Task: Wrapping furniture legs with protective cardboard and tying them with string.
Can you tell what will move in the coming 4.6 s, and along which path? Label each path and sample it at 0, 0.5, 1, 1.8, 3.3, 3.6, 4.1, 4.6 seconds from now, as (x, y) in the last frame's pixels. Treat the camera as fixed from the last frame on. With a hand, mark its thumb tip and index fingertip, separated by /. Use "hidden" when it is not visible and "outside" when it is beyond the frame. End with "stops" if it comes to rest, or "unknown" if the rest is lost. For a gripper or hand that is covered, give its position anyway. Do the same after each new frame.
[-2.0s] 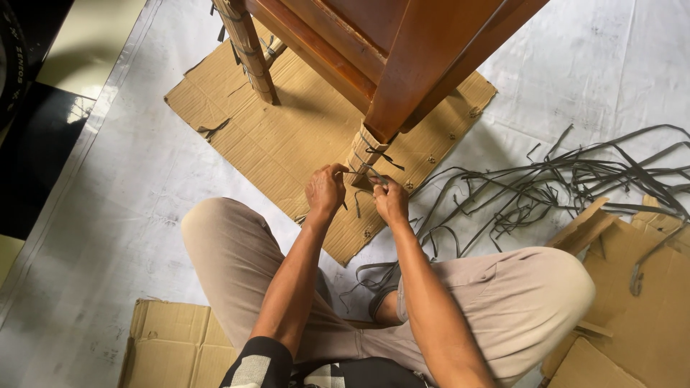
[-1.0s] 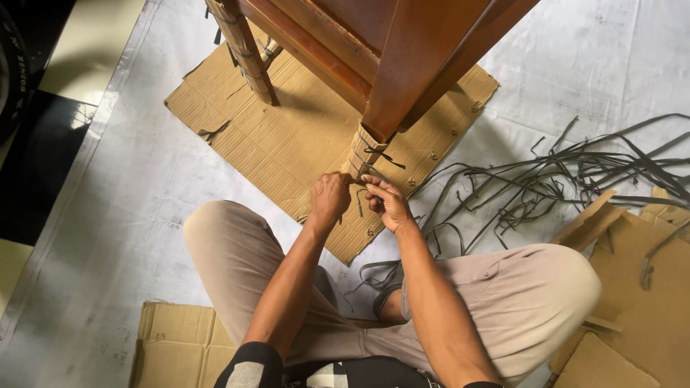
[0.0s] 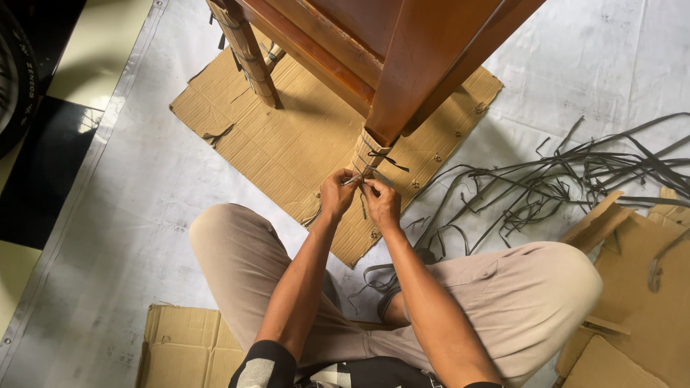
short dark tying strap: (361, 179) (362, 179) (363, 179) (366, 171) (375, 176) stops
thin dark string: hidden hidden hidden hidden (423, 221) (417, 222) (398, 220) (401, 199)
left hand: (360, 181)/(359, 180) (361, 183)/(361, 181) (359, 185)/(360, 178) (360, 169)/(359, 167) (407, 225)/(404, 222) (403, 233)/(401, 232) (392, 226)/(393, 222) (376, 198)/(373, 198)
right hand: (364, 186)/(361, 183) (368, 184)/(365, 181) (367, 187)/(362, 182) (370, 188)/(370, 193) (458, 235)/(455, 228) (430, 227)/(429, 215) (402, 220)/(403, 219) (433, 203)/(432, 209)

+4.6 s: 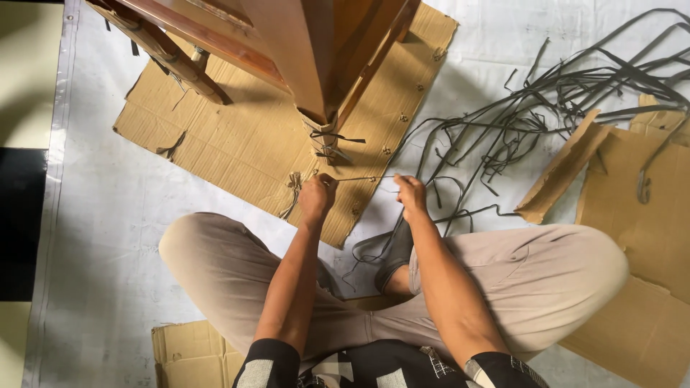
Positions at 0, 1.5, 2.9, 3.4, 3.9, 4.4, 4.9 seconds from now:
thin dark string: (362, 178) (340, 165) (331, 175) (327, 187) stops
left hand: (336, 183)/(334, 183) (315, 165)/(313, 166) (327, 184)/(325, 186) (331, 187)/(330, 185) (330, 190)/(328, 188) (331, 190)/(330, 189) (324, 194)/(326, 189)
right hand: (395, 175)/(396, 180) (361, 162)/(358, 163) (337, 192)/(338, 192) (325, 198)/(325, 201) (327, 190)/(329, 190) (327, 181)/(329, 180) (333, 185)/(323, 178)

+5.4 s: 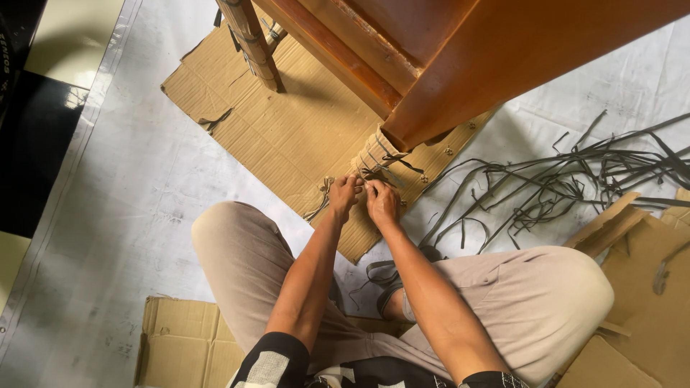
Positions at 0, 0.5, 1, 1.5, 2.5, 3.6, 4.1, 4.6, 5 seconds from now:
left hand: (353, 175)/(357, 178) (361, 188)/(362, 180) (358, 190)/(359, 186) (354, 181)/(352, 180) (351, 184)/(351, 184) (367, 193)/(366, 193) (364, 196)/(366, 190) (361, 178)/(364, 182) (365, 180)/(366, 182)
right hand: (368, 185)/(367, 184) (366, 187)/(367, 184) (370, 190)/(367, 184) (378, 183)/(379, 186) (383, 184)/(383, 188) (370, 183)/(371, 183) (373, 186)/(367, 180) (373, 182)/(370, 179) (371, 180)/(373, 181)

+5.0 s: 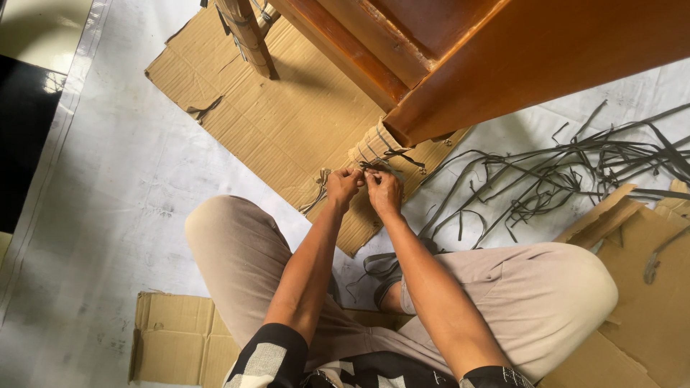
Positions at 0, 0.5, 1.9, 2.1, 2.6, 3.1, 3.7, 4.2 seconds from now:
right hand: (367, 172)/(369, 174) (369, 175)/(364, 170) (371, 174)/(371, 174) (371, 172)/(373, 173) (369, 173)/(371, 173) (369, 180)/(371, 176) (369, 183)/(371, 179) (375, 197)/(379, 195)

